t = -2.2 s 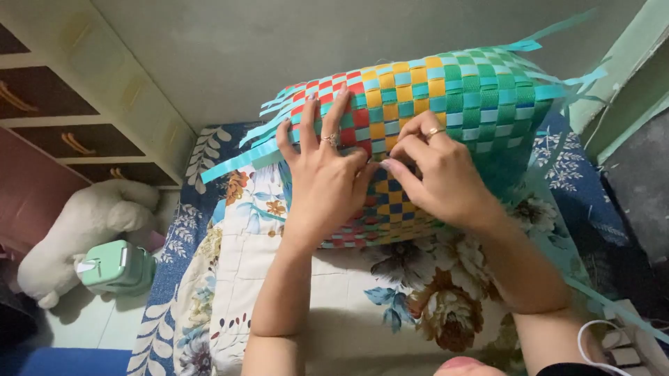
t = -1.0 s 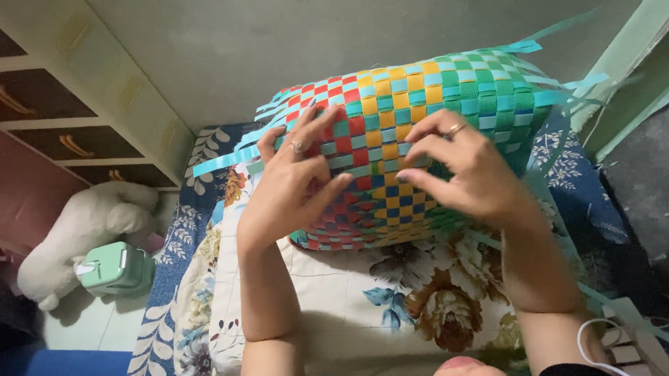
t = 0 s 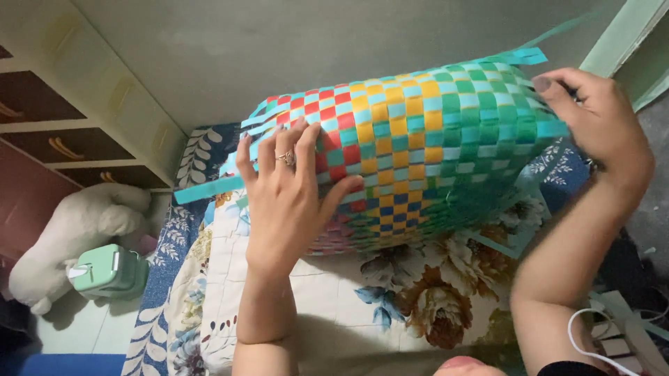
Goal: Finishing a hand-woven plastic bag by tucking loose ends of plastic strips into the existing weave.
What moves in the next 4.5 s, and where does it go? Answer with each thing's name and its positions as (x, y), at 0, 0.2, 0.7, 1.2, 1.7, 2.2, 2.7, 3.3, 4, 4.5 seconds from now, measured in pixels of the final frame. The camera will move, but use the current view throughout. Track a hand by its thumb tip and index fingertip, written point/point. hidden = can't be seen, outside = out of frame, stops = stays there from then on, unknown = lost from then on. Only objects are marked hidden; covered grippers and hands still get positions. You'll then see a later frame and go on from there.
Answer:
multicolored woven plastic bag: (402, 157) (400, 157) (399, 157) (394, 152) (393, 158) (346, 150) (353, 176) (367, 221) (364, 152) (332, 144)
long turquoise plastic strip: hidden hidden hidden hidden hidden hidden hidden (533, 186) (506, 91) hidden
left hand: (363, 177)/(315, 126) (364, 172)/(311, 129) (312, 184)/(270, 122) (283, 165)/(246, 101) (240, 129)/(226, 121) (206, 125)/(196, 127) (412, 250)/(398, 145) (404, 260)/(423, 227) (410, 204)/(392, 108) (388, 117)/(332, 59)
right hand: (539, 87)/(543, 83) (536, 99)/(534, 82) (534, 97)/(528, 74) (588, 167)/(528, 79) (536, 140)/(529, 83) (496, 179)/(477, 88) (545, 236)/(526, 136) (546, 200)/(497, 163) (532, 89)/(513, 82) unknown

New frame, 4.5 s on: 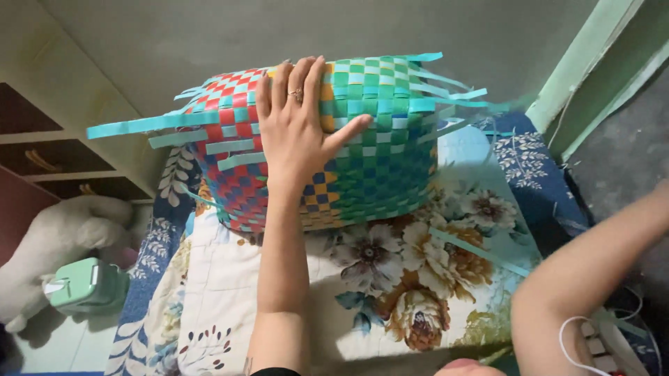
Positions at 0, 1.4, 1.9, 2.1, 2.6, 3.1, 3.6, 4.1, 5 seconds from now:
multicolored woven plastic bag: (319, 141) (328, 148) (331, 144) (328, 146) (334, 151) (334, 150) (336, 147) (336, 148) (341, 141)
long turquoise plastic strip: hidden (504, 112) (464, 120) (469, 105) (466, 96) (470, 96) (478, 94) (476, 95) hidden
left hand: (371, 113)/(317, 59) (334, 64)/(320, 76) (334, 69)/(324, 57) (331, 76)/(318, 56) (310, 135)/(305, 115) (260, 158)/(243, 164) (276, 154)/(260, 158) (277, 149)/(259, 158) (235, 162)/(238, 174)

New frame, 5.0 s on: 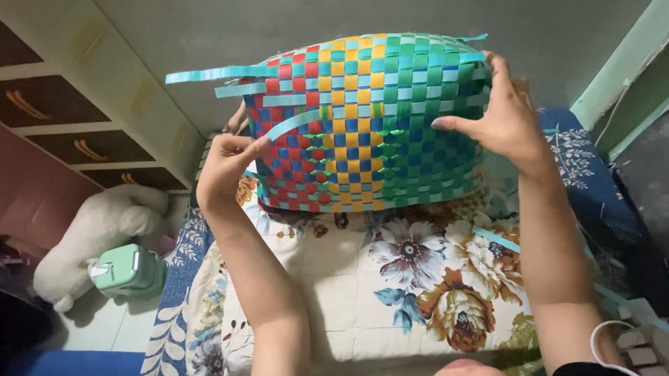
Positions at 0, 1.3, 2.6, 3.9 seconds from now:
multicolored woven plastic bag: (366, 123) (432, 122) stops
long turquoise plastic strip: hidden (517, 181) (484, 194) (467, 183)
left hand: (262, 142)/(264, 154) (364, 200)/(354, 204) (363, 112)/(347, 79) (368, 156)/(342, 146)
right hand: (438, 127)/(484, 54) (435, 165)/(436, 108) (420, 155)/(425, 155) (386, 146)/(397, 146)

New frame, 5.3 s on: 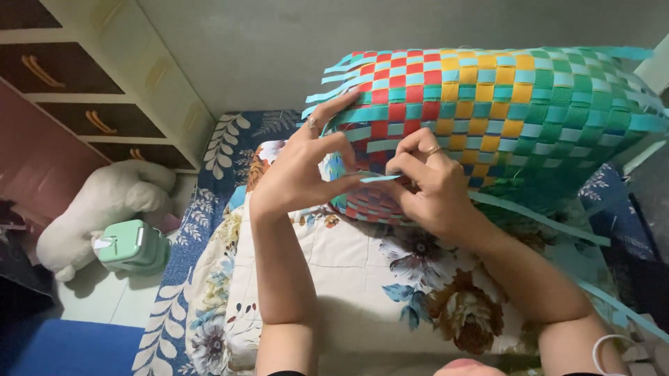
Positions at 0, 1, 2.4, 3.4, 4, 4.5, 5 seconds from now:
multicolored woven plastic bag: (481, 131) (462, 138) (473, 136) (488, 138) (482, 135) stops
long turquoise plastic strip: (486, 201) (479, 208) (494, 242) (517, 238) (542, 249) (520, 233) (544, 249)
left hand: (357, 188)/(344, 175) (349, 124)/(368, 100) (356, 116)/(361, 109) (356, 85)/(349, 118) (354, 96)/(352, 117) (359, 110)/(357, 110) (355, 108)/(355, 107)
right hand: (383, 184)/(391, 176) (397, 168)/(405, 181) (378, 153)/(393, 167) (383, 143)/(393, 160) (380, 158)/(395, 153) (387, 156)/(398, 157) (393, 163)/(400, 157)

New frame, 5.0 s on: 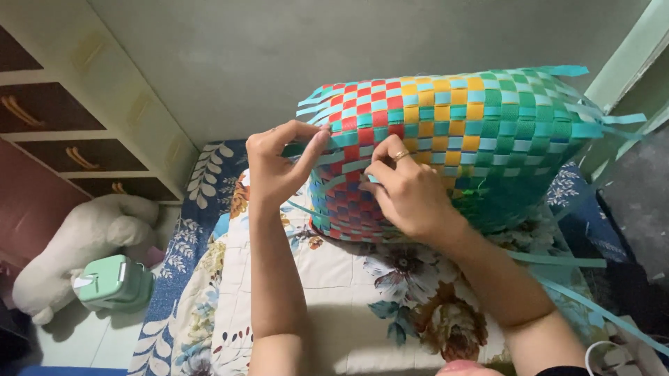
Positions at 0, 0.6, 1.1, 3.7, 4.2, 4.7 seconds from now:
multicolored woven plastic bag: (441, 151) (432, 150) (426, 140) (355, 152) (357, 155) (356, 158)
long turquoise plastic strip: (512, 256) (543, 213) (530, 200) hidden hidden hidden
left hand: (325, 136)/(324, 134) (324, 137)/(319, 130) (310, 110)/(308, 98) (364, 105)/(345, 76) (364, 113)/(346, 81) (365, 114)/(344, 81)
right hand: (367, 183)/(373, 177) (551, 100)/(574, 115) (558, 102)/(544, 97) unknown

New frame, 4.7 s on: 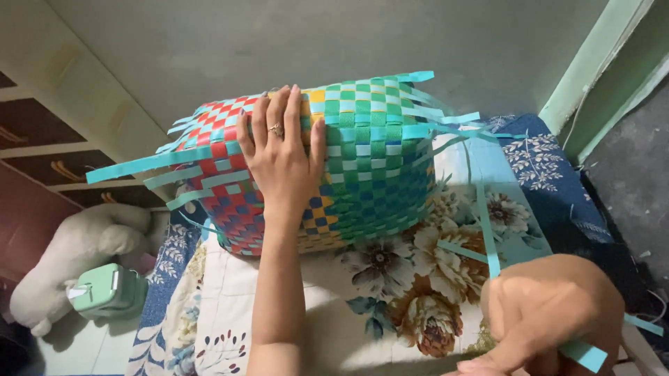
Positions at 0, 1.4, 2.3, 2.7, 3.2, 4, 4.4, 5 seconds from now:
long turquoise plastic strip: hidden (464, 154) (449, 148) (434, 156) (435, 156) (413, 171) (396, 185) (411, 189)

